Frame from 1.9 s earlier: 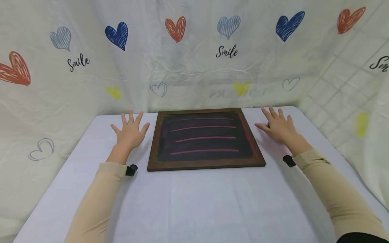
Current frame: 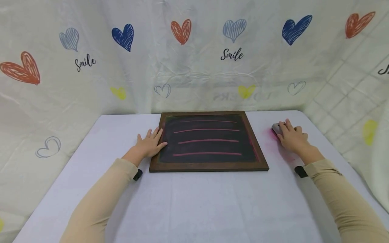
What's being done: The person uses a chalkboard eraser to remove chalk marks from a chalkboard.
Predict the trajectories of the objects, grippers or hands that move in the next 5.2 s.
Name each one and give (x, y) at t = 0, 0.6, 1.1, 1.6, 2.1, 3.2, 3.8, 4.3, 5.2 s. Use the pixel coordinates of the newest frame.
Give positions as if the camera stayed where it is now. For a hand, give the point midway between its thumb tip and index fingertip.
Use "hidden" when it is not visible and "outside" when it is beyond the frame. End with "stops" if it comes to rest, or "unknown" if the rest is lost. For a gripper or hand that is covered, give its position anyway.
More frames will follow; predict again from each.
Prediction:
small gray chalkboard eraser: (278, 130) (275, 127) (268, 127) (255, 132) (249, 145) (239, 150) (233, 149) (220, 150) (194, 151)
right hand: (285, 128) (282, 125) (274, 125) (261, 133) (255, 146) (244, 151) (238, 152) (224, 153) (197, 154)

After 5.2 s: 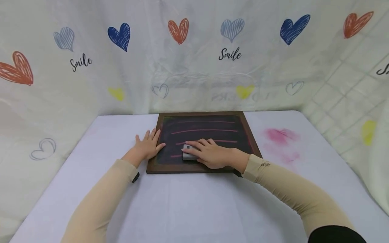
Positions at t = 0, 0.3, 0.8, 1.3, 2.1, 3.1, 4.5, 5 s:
small gray chalkboard eraser: (191, 153) (177, 153) (171, 154) (200, 151) (233, 150) (178, 153) (235, 148) (238, 135)
right hand: (194, 155) (180, 156) (174, 157) (204, 153) (239, 151) (183, 156) (240, 149) (243, 137)

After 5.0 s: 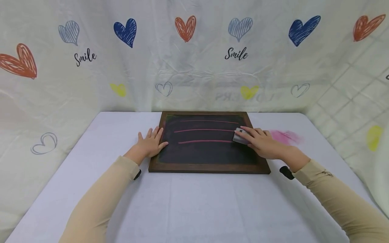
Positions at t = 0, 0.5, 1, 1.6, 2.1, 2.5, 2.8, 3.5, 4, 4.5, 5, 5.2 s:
small gray chalkboard eraser: (243, 136) (246, 139) (236, 139) (215, 138) (196, 138) (182, 139) (185, 139) (230, 138) (224, 136) (191, 138) (184, 139) (193, 137)
right hand: (248, 139) (251, 141) (241, 142) (219, 140) (199, 141) (185, 142) (188, 142) (233, 140) (228, 138) (194, 140) (188, 141) (196, 140)

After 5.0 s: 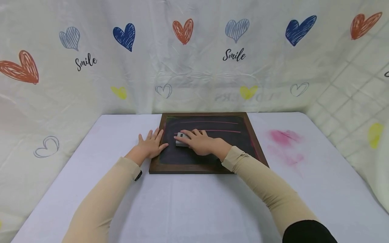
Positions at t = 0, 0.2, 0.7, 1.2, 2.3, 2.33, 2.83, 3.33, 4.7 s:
small gray chalkboard eraser: (184, 140) (192, 138) (226, 136) (231, 136) (235, 135) (234, 135) (220, 138) (223, 138) (244, 129)
right hand: (187, 142) (196, 141) (229, 138) (234, 138) (238, 137) (238, 137) (224, 140) (226, 140) (249, 130)

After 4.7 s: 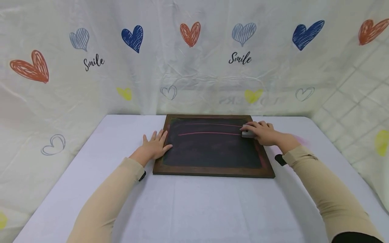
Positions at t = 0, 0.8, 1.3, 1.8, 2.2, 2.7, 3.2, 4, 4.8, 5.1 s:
small gray chalkboard eraser: (249, 132) (227, 130) (212, 129) (198, 130) (186, 132) (183, 131) (217, 127) (230, 125) (190, 140) (198, 135)
right hand: (254, 133) (231, 132) (216, 131) (201, 131) (188, 133) (185, 133) (220, 127) (233, 126) (192, 142) (201, 137)

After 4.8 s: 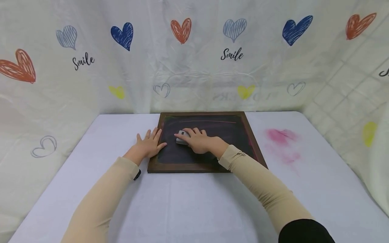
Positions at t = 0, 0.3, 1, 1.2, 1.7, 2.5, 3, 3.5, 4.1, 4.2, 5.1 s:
small gray chalkboard eraser: (184, 138) (192, 132) (222, 124) (223, 124) (234, 118) (227, 117) (212, 117) (194, 118) (175, 121) (178, 121) (229, 116)
right hand: (186, 140) (195, 134) (226, 126) (227, 125) (238, 118) (232, 118) (216, 118) (197, 119) (179, 121) (181, 121) (232, 115)

